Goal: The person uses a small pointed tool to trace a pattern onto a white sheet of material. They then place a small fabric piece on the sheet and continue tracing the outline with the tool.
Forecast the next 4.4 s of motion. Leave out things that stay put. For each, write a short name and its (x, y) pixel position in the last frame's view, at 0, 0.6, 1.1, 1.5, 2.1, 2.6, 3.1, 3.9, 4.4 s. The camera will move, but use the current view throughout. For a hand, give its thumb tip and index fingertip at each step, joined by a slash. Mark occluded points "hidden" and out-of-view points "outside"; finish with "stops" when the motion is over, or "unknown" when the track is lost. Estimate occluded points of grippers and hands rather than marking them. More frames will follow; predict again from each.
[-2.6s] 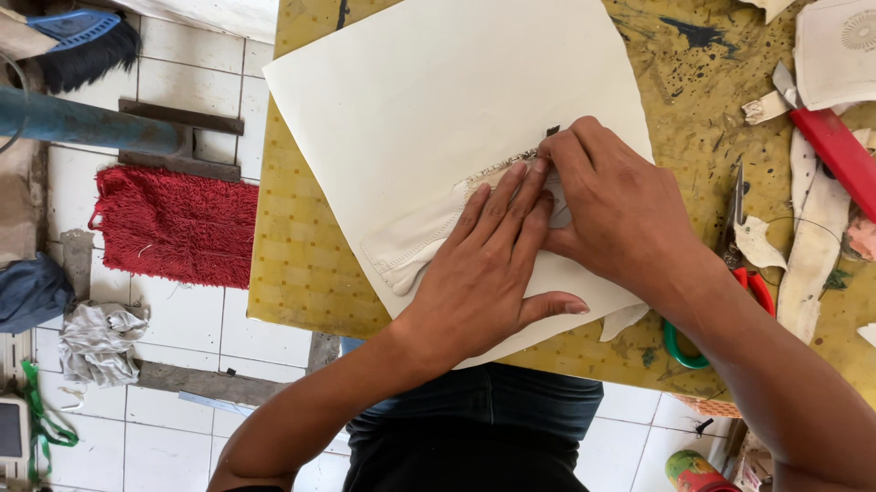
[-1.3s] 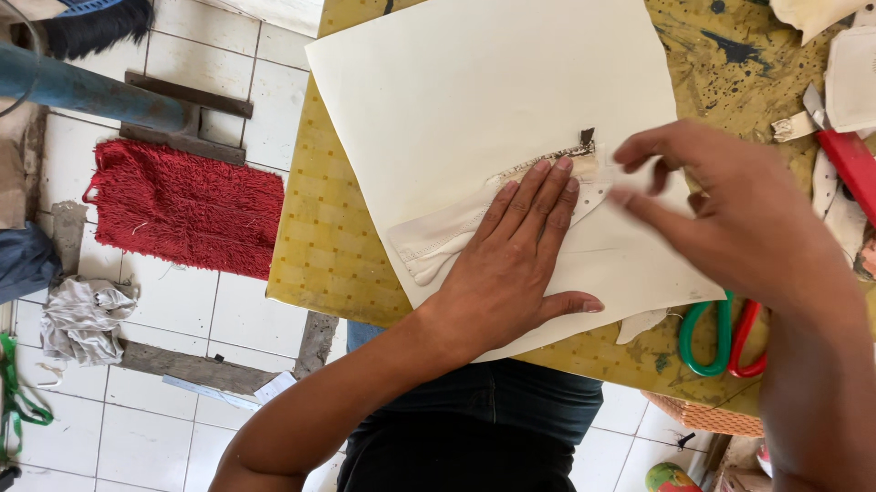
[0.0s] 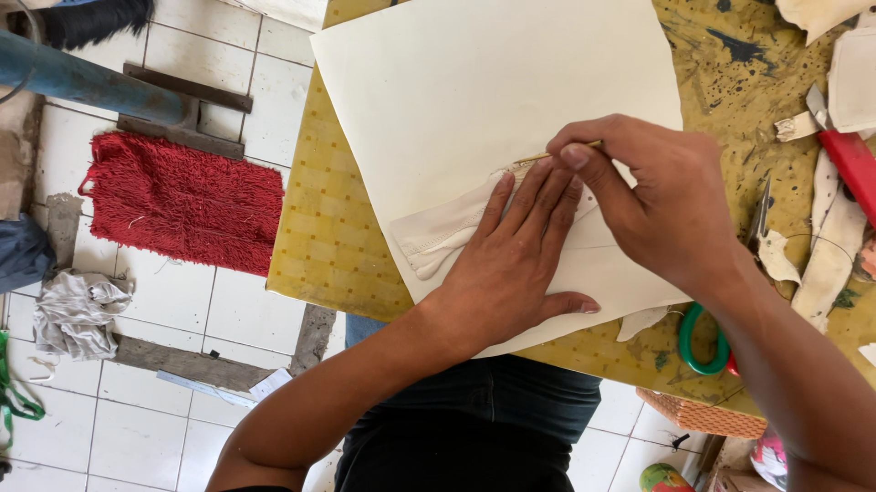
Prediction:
thin brass tracing tool: (558, 152) (575, 153) (621, 133) (632, 131) (610, 152) (594, 166) (591, 170) (570, 175) (571, 178)
white shoe upper piece with eyelets: (490, 215) (490, 215) (490, 215) (490, 215) (490, 215) (490, 215) (501, 212) (506, 215) (516, 207)
left hand: (605, 314)/(578, 187) (606, 315)/(578, 190) (607, 315)/(580, 188) (608, 314)/(581, 188) (607, 314)/(579, 190) (571, 305)/(582, 200) (541, 300)/(573, 218) (535, 279)/(580, 194) (491, 238)/(510, 237)
right hand: (569, 153)/(555, 155) (587, 157)/(569, 156) (633, 130)/(620, 139) (640, 130)/(630, 133) (576, 164)/(589, 200) (590, 194)/(576, 191) (542, 232)/(577, 195) (530, 246)/(569, 202) (528, 256)/(575, 204)

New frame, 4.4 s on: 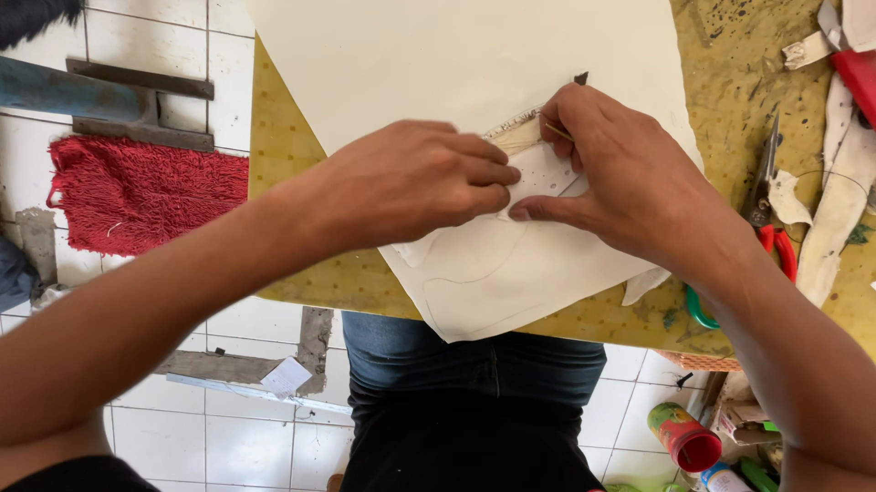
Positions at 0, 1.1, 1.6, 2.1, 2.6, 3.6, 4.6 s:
left hand: (477, 210)/(497, 206) (484, 216)/(510, 209) (468, 223)/(547, 210) (470, 234)/(541, 200) (467, 236)/(528, 212) (441, 323)/(506, 215) (468, 237)/(499, 219)
right hand: (519, 225)/(564, 162) (525, 221)/(563, 164) (551, 219)/(562, 153) (536, 218)/(565, 157) (534, 217)/(562, 159) (522, 222)/(564, 162) (524, 223)/(565, 162)

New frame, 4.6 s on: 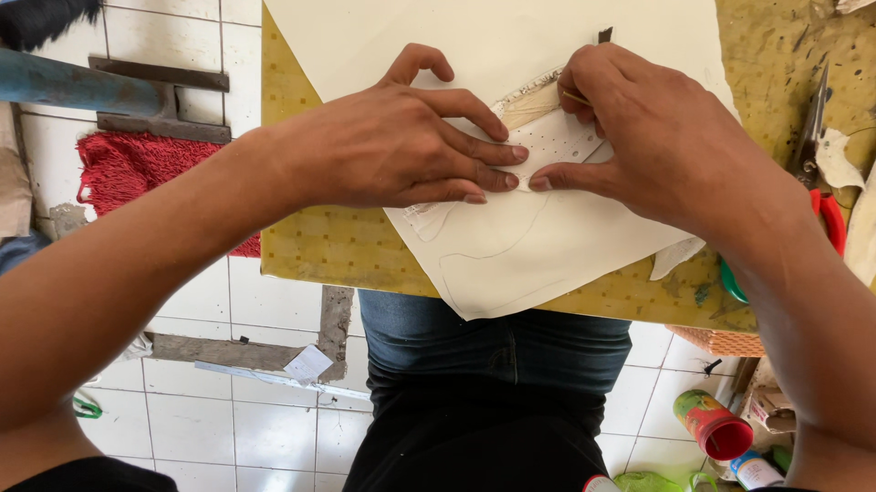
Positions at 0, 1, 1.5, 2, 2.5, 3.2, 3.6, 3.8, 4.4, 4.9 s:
thin brass tracing tool: (576, 98) (579, 101) (576, 100) (574, 101) (575, 101) (581, 101) (594, 183) (525, 184) (499, 185) (515, 184)
left hand: (485, 204)/(517, 188) (461, 193)/(512, 189) (436, 204)/(508, 192) (456, 190)/(487, 192) (416, 221)/(498, 192) (413, 217)/(501, 191) (414, 220)/(510, 193) (416, 224)/(505, 194) stops
right hand: (544, 193)/(587, 124) (546, 192)/(590, 126) (542, 194)/(588, 127) (539, 195)/(587, 126) (543, 196)/(584, 119) (541, 194)/(580, 129) (601, 141)/(566, 162) (530, 184)/(529, 188) (505, 182)/(506, 189) (517, 181)/(520, 186)

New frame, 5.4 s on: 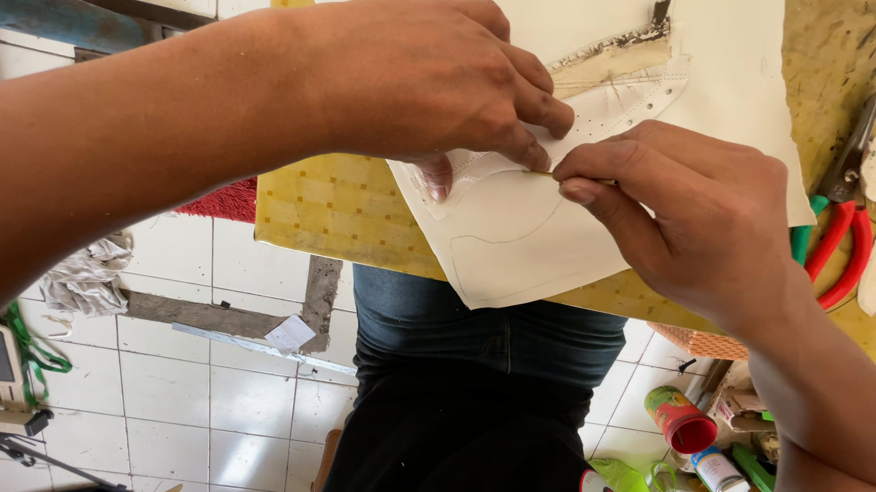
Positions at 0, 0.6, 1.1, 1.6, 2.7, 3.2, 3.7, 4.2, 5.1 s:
thin brass tracing tool: (572, 176) (588, 180) (596, 183) (608, 179) (511, 187) (497, 186) (465, 208) hidden hidden
left hand: (435, 201)/(538, 176) (436, 206)/(546, 176) (438, 199)/(549, 171) (434, 201)/(545, 169) (438, 207)/(519, 172) (434, 202)/(482, 170) (437, 202)/(492, 176) (435, 200)/(495, 171) (438, 206)/(538, 181)
right hand: (573, 176)/(571, 184) (592, 179)/(588, 190) (604, 185)/(598, 195) (613, 178)/(610, 190) (521, 201)/(525, 203) (515, 196)/(517, 193) (486, 221)/(483, 222) (515, 205)/(531, 222) (518, 288)/(444, 224)

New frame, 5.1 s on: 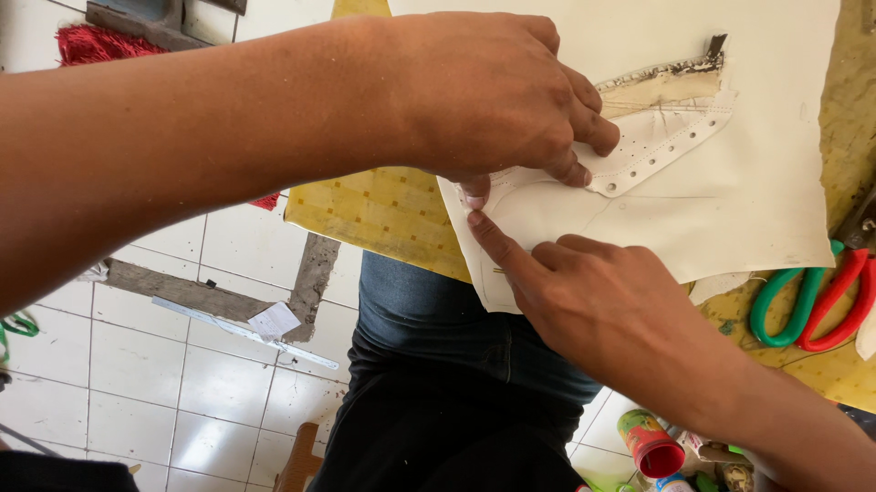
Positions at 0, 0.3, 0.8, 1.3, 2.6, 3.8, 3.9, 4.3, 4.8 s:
thin brass tracing tool: hidden (601, 212) (540, 220) (545, 214) (584, 202) (642, 128) (637, 127) (635, 127) hidden
white shoe upper piece with eyelets: (605, 138) (605, 138) (603, 139) (602, 140) (599, 139) (613, 124) (609, 119) (605, 126) (595, 120)
left hand: (472, 205)/(575, 192) (472, 203)/(548, 191) (465, 209)/(537, 193) (460, 206)/(517, 184) (469, 202)/(537, 187) (545, 184)/(591, 171) (540, 187)/(589, 177) (510, 165)/(564, 163) (509, 193)/(515, 203)
right hand: (543, 295)/(479, 224) (580, 222)/(542, 218) (511, 230)/(502, 231) (516, 222)/(512, 223) (555, 201)/(551, 199) (615, 167)/(621, 137) (611, 169)/(620, 139) (587, 183)/(618, 135) (584, 179)/(617, 137)

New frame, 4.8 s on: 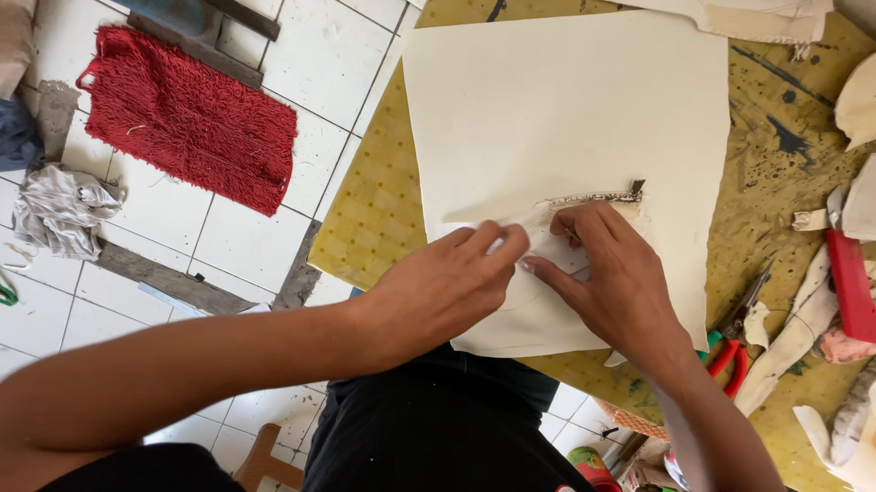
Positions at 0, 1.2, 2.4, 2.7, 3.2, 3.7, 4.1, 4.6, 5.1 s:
thin brass tracing tool: hidden hidden (631, 234) (546, 225) (531, 230) (556, 222) (566, 214) (512, 239) (493, 237)
left hand: (476, 275)/(480, 281) (555, 338)/(509, 252) (549, 313)/(525, 262) (552, 314)/(526, 262) (552, 312)/(526, 261) (555, 313)/(527, 259) (553, 311)/(528, 259) (553, 312)/(541, 243) (553, 313)/(537, 251)
right hand: (533, 270)/(560, 243) (530, 269)/(557, 249) (641, 236)/(590, 229) (552, 227)/(534, 230) (533, 234)/(523, 237) (559, 223)/(550, 229) (567, 214)/(561, 220) (509, 247)/(505, 245) (493, 239)/(485, 242)

